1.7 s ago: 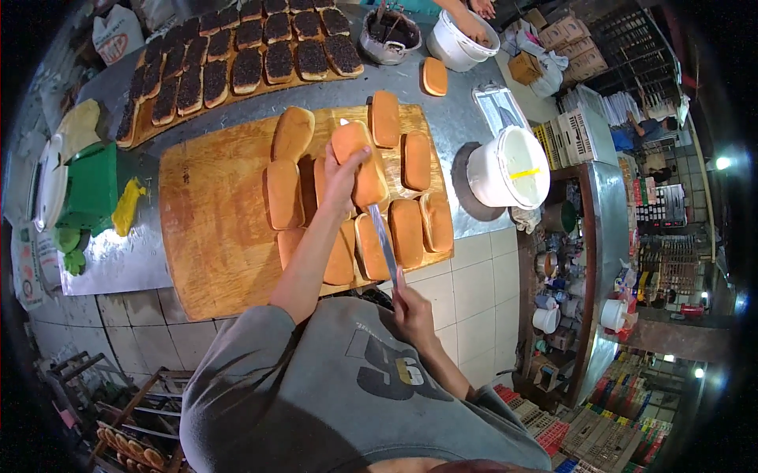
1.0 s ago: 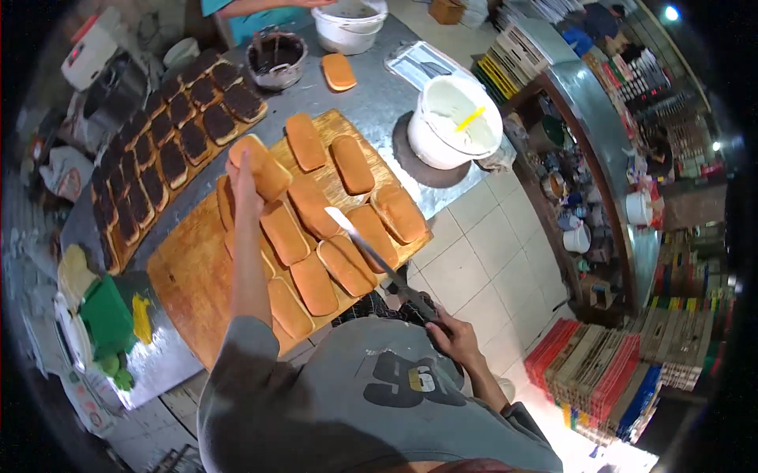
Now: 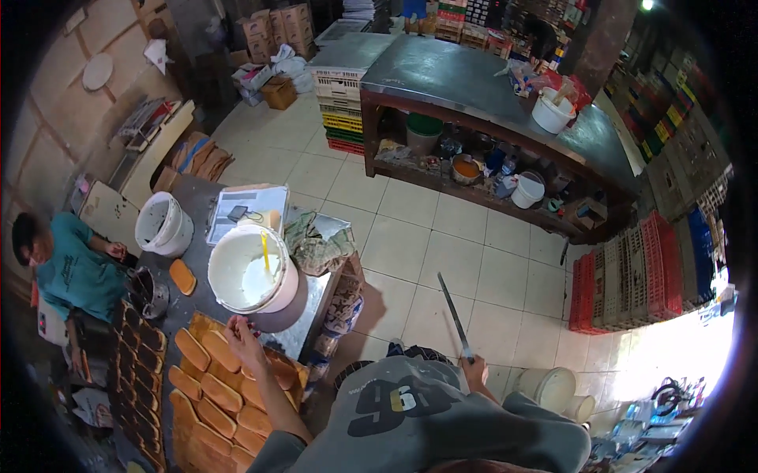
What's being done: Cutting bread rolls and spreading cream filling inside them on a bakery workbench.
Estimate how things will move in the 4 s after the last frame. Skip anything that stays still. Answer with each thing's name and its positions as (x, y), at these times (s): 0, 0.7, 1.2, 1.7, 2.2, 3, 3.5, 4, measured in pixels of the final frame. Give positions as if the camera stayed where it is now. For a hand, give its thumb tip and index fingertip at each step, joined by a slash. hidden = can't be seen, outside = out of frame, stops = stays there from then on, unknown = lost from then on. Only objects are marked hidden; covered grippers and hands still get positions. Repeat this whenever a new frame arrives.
long bread knife: (456, 319) (337, 229) (315, 240) (226, 246) stops
yellow spatula: (265, 254) (265, 254) (265, 254) (265, 254) (265, 254) (272, 262) (266, 281) (242, 276)
left hand: (238, 319)/(235, 315) (253, 336)/(259, 333) (267, 335)/(271, 333) (277, 353)/(260, 384) (265, 360)/(259, 368) (281, 389)/(278, 378) (262, 372)/(257, 364) (270, 371)/(264, 364)
right hand: (463, 356)/(470, 360) (383, 259)/(390, 257) (318, 243)/(316, 235) (313, 211)/(305, 206) (267, 281)/(250, 276) (274, 249)/(275, 247) (260, 271)/(263, 267) (243, 268)/(252, 264)

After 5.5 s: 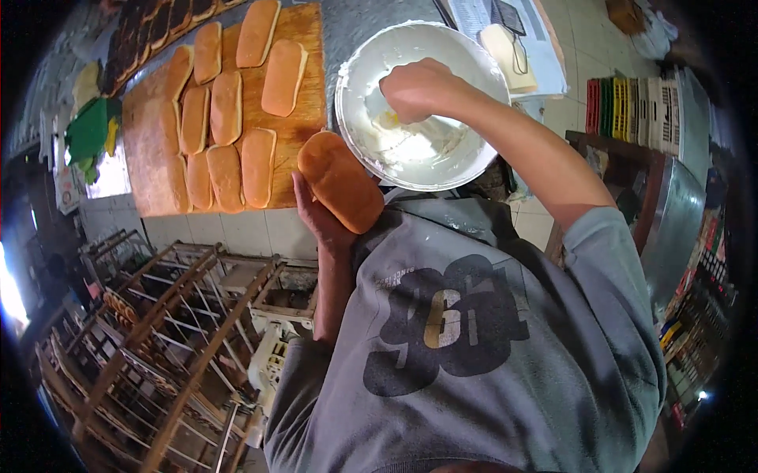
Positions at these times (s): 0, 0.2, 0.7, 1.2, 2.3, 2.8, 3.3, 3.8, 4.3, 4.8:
yellow spatula: (394, 117) (394, 117) (306, 143) (321, 89) (331, 50) (400, 161) (455, 112) (402, 126) (383, 143) (284, 220)
golden bread roll: (340, 181) (337, 174) (192, 157) (263, 168) (258, 176) (291, 181) (305, 160) (295, 159) stops
golden bread roll: (257, 167) (257, 167) (257, 167) (257, 167) (257, 167) (257, 167) (257, 167) (264, 158) (232, 198) (280, 216)
left hand: (290, 178)/(325, 145) (292, 171)/(320, 140) (168, 175)/(182, 132) (227, 138)/(267, 116) (219, 165)/(248, 122) (267, 165)/(285, 143) (285, 192)/(303, 186) (266, 162)/(240, 157) (213, 200)/(213, 193) (239, 219)/(268, 176)
right hand: (408, 104)/(408, 101) (412, 115)/(419, 108) (341, 165)/(302, 150) (326, 93)/(324, 76) (367, 72)/(316, 62) (406, 175)/(383, 155) (467, 137)/(467, 124) (407, 114)/(405, 107) (398, 157)/(407, 148) (296, 246)/(288, 236)

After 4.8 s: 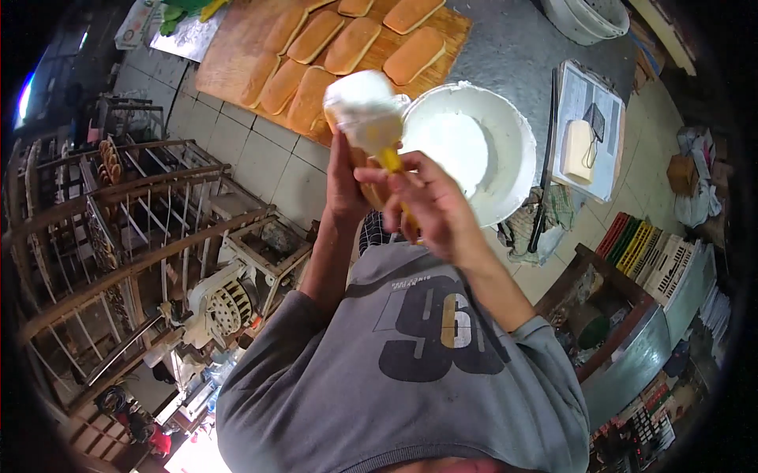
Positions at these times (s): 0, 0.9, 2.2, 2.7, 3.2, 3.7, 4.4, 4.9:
yellow spatula: (387, 154) (423, 197) (406, 136) (305, 136) (328, 108) (327, 143) (335, 123) (428, 224)
golden bread roll: (365, 154) (283, 65) (322, 105) (263, 66) (254, 127) (259, 112) (306, 112) (354, 110)
left hand: (332, 132)/(375, 117) (252, 53)/(295, 35) (289, 93)/(328, 78) (256, 41)/(293, 41) (259, 95)/(288, 106) (267, 79)/(292, 80) (313, 78)/(338, 87) (317, 120)/(341, 130)
right hand: (395, 177)/(384, 167) (423, 228)/(431, 203) (415, 156)/(415, 142) (309, 148)/(308, 129) (323, 117)/(332, 111) (342, 161)/(329, 140) (340, 146)/(339, 124) (424, 242)/(431, 225)

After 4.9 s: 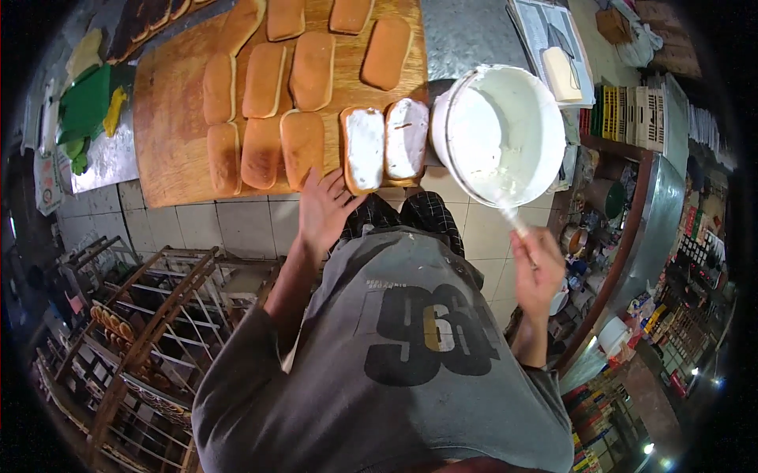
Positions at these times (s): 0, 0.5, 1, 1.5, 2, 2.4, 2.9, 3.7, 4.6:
yellow spatula: (515, 221) (483, 136) (478, 144) (345, 187) (299, 158) (426, 236) (475, 139) (434, 143) (299, 149)
golden bread roll: (302, 148) (298, 149) (282, 169) (306, 180) (270, 174) (237, 128) (418, 177) (349, 153) (249, 224)
left hand: (321, 168)/(347, 164) (294, 156)/(263, 161) (250, 172)/(246, 158) (284, 170)/(325, 132) (257, 175)/(278, 143) (193, 134)/(232, 82) (367, 155)/(401, 141) (291, 155)/(313, 119) (223, 194)/(253, 177)
right hand: (520, 238)/(519, 221) (495, 130)/(494, 130) (495, 152)/(498, 151) (352, 203)/(344, 205) (323, 176)/(308, 153) (442, 262)/(439, 232) (489, 142)/(493, 141) (462, 163)/(451, 151) (306, 165)/(300, 153)

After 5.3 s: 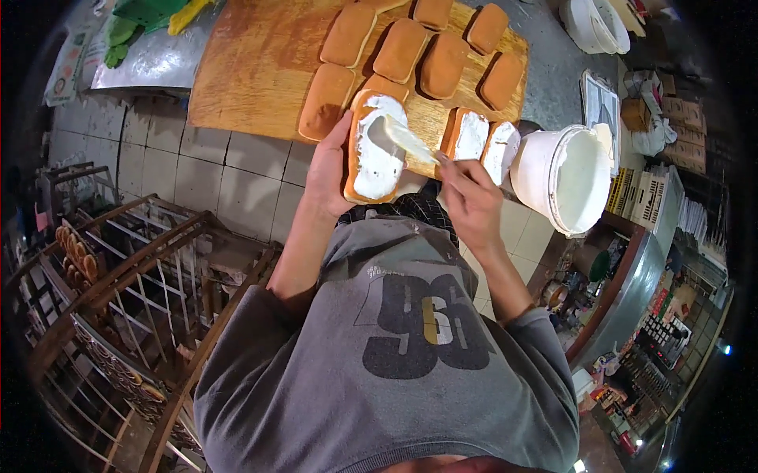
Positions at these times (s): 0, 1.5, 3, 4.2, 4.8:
yellow spatula: (429, 156) (560, 179) (478, 169) (531, 165) (535, 164)
golden bread roll: (377, 147) (431, 128) stops
golden bread roll: (384, 88) (363, 116) (431, 148) (500, 193) (470, 146)
left hand: (347, 113)/(386, 108) (365, 110)/(336, 82) (401, 135)/(422, 120) (477, 171)/(490, 166) (442, 132)/(455, 110)
right hand: (442, 187)/(435, 168) (572, 181)/(567, 184) (485, 181)/(480, 173) (539, 168)/(540, 169) (549, 184)/(546, 171)

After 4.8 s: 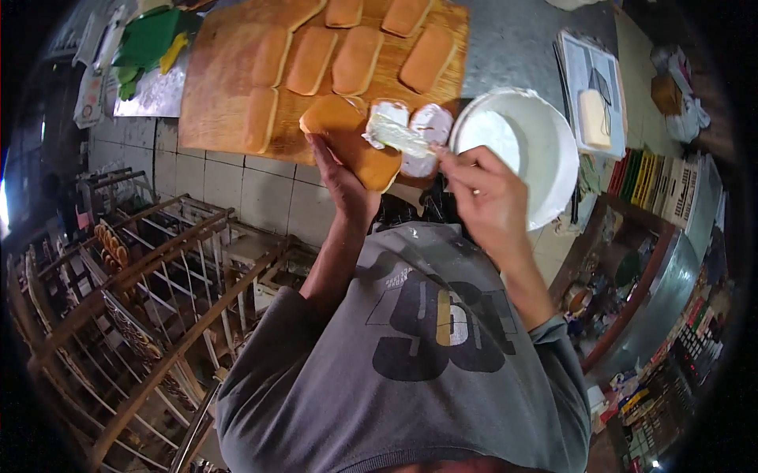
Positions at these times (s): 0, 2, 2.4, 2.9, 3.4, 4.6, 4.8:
yellow spatula: (426, 149) (536, 204) (494, 167) (492, 161) (336, 150) (494, 167) (477, 164)
golden bread roll: (351, 142) (300, 130) stops
golden bread roll: (259, 119) (261, 119) (241, 134) (281, 174) (332, 155) (388, 177) (395, 176)
left hand: (310, 135)/(340, 108) (269, 123)/(245, 113) (241, 124)/(231, 118) (251, 163)/(284, 133) (306, 125)/(340, 115) (370, 128)/(423, 142) (379, 131)/(432, 141)
right hand: (452, 171)/(443, 155) (538, 220)/(547, 216) (514, 168)/(510, 168) (504, 173)/(506, 171) (340, 166)/(338, 164) (504, 175)/(510, 172) (491, 169)/(495, 164)

